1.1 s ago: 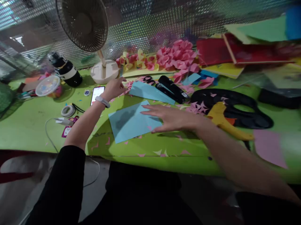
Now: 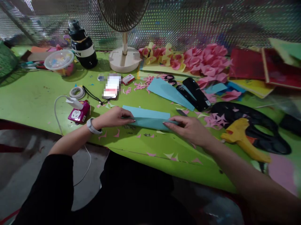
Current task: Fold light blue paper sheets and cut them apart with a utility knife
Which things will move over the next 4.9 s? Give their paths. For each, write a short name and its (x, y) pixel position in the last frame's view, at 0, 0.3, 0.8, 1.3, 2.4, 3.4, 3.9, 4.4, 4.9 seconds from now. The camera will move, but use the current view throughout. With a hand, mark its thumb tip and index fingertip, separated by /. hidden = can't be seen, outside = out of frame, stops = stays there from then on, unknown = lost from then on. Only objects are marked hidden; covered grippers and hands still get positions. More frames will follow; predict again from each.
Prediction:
light blue paper sheet: (146, 118) (150, 118) (147, 116) (148, 115) stops
left hand: (135, 122)/(133, 123) (139, 128)/(151, 116) (143, 146)/(152, 120) (143, 145)/(150, 122) (143, 145)/(149, 122) (141, 143)/(150, 118) (141, 141)/(151, 116) (141, 141)/(150, 117) (136, 141)/(146, 117)
right hand: (164, 124)/(166, 129) (162, 118)/(164, 121) (154, 137)/(155, 118) (153, 137)/(155, 117) (151, 137)/(154, 117) (149, 137)/(154, 115) (148, 137)/(151, 114) (148, 136)/(149, 117) (156, 145)/(162, 118)

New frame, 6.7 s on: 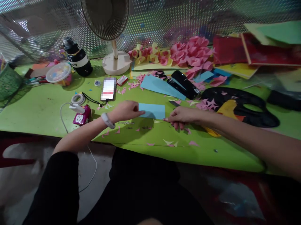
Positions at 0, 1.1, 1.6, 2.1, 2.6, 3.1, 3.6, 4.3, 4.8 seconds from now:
light blue paper sheet: (146, 111) (144, 110) (147, 110) (141, 111) (140, 109) stops
yellow and black utility knife: (194, 117) (194, 117) (196, 115) (188, 113) (197, 103) (190, 113) (187, 111) (188, 113) (184, 116)
left hand: (143, 113)/(135, 116) (124, 106)/(117, 113) (147, 115)/(143, 105) (142, 110)/(138, 106) (141, 108)/(137, 107) (141, 107)/(138, 105) (139, 114)/(146, 106) stops
right hand: (157, 122)/(172, 125) (160, 121)/(171, 125) (189, 119)/(188, 114) (183, 116)/(180, 110) (191, 105)/(183, 99) (181, 115)/(174, 109) (179, 112)/(174, 109) (182, 115)/(176, 112) (179, 119)/(173, 115)

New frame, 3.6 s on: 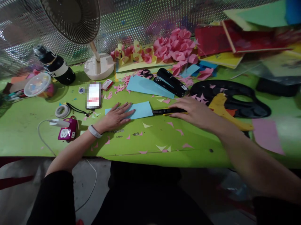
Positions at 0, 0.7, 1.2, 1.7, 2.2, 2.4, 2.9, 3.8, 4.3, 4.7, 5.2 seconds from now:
yellow and black utility knife: (177, 111) (177, 115) (172, 119) (170, 124) (158, 125) (156, 128) (156, 126) (141, 131) (129, 132) (121, 134) (131, 135)
left hand: (129, 120)/(135, 110) (130, 120)/(136, 111) (130, 120)/(136, 111) (131, 120)/(136, 111) (131, 120)/(137, 111) (131, 121)/(138, 112) (118, 116)/(124, 114) stops
right hand: (169, 113)/(164, 110) (172, 117)/(166, 113) (169, 121)/(163, 116) (166, 124)/(159, 119) (159, 125)/(153, 120) (156, 126)/(150, 121) (161, 125)/(156, 120) (149, 128)/(144, 124) (140, 130)/(137, 124) (134, 130)/(131, 126) (145, 132)/(140, 128)

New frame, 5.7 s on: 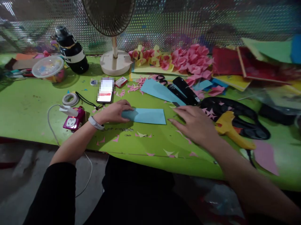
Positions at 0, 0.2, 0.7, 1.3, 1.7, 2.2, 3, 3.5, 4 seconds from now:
light blue paper sheet: (143, 116) (143, 116) (147, 114) (144, 113) (142, 109) (142, 109) (142, 109) (140, 111) hidden
light blue paper strip: hidden hidden hidden hidden hidden hidden hidden (149, 120) (166, 106)
yellow and black utility knife: (181, 110) (185, 113) (194, 120) stops
left hand: (128, 120)/(134, 111) (127, 118)/(137, 113) (138, 125)/(143, 110) (135, 124)/(140, 112) (135, 124)/(139, 112) (139, 128)/(142, 116) (140, 125)/(142, 125) (138, 125)/(147, 114) (131, 98)/(141, 94)
right hand: (170, 118)/(167, 110) (152, 118)/(154, 109) (151, 130)/(150, 118) (154, 130)/(148, 121) (152, 124)/(146, 120) (151, 123)/(144, 122) (153, 125)/(146, 125) (159, 123)/(153, 124) (187, 115)/(178, 115)

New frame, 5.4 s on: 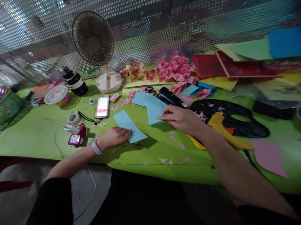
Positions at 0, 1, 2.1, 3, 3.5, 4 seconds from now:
light blue paper sheet: (129, 126) (138, 136) (138, 136) (134, 125) (142, 133) (141, 135)
light blue paper strip: (154, 109) (156, 97) (155, 100) (158, 93) stops
left hand: (130, 137)/(131, 132) (140, 99)/(154, 91) (152, 105)/(159, 100) (132, 137)/(133, 119) (134, 146)/(141, 133) (133, 137)/(142, 135)
right hand: (164, 118)/(157, 120) (178, 99)/(174, 99) (169, 96)/(169, 88) (143, 139)/(138, 133) (151, 136)/(141, 129) (148, 151)/(139, 141)

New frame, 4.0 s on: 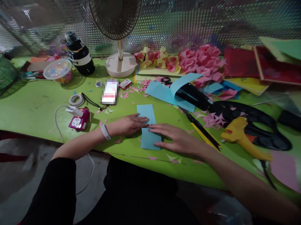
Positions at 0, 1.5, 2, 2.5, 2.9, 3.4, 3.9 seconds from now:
light blue paper sheet: (149, 127) (152, 118) stops
left hand: (140, 128)/(149, 128) (148, 154)/(157, 132) (148, 152)/(156, 127) (148, 152)/(157, 128) (148, 152)/(156, 128) (149, 154)/(155, 132) (150, 155)/(154, 134)
right hand: (156, 145)/(147, 133) (162, 123)/(158, 110) (166, 123)/(159, 110) (162, 136)/(157, 125) (160, 137)/(156, 125) stops

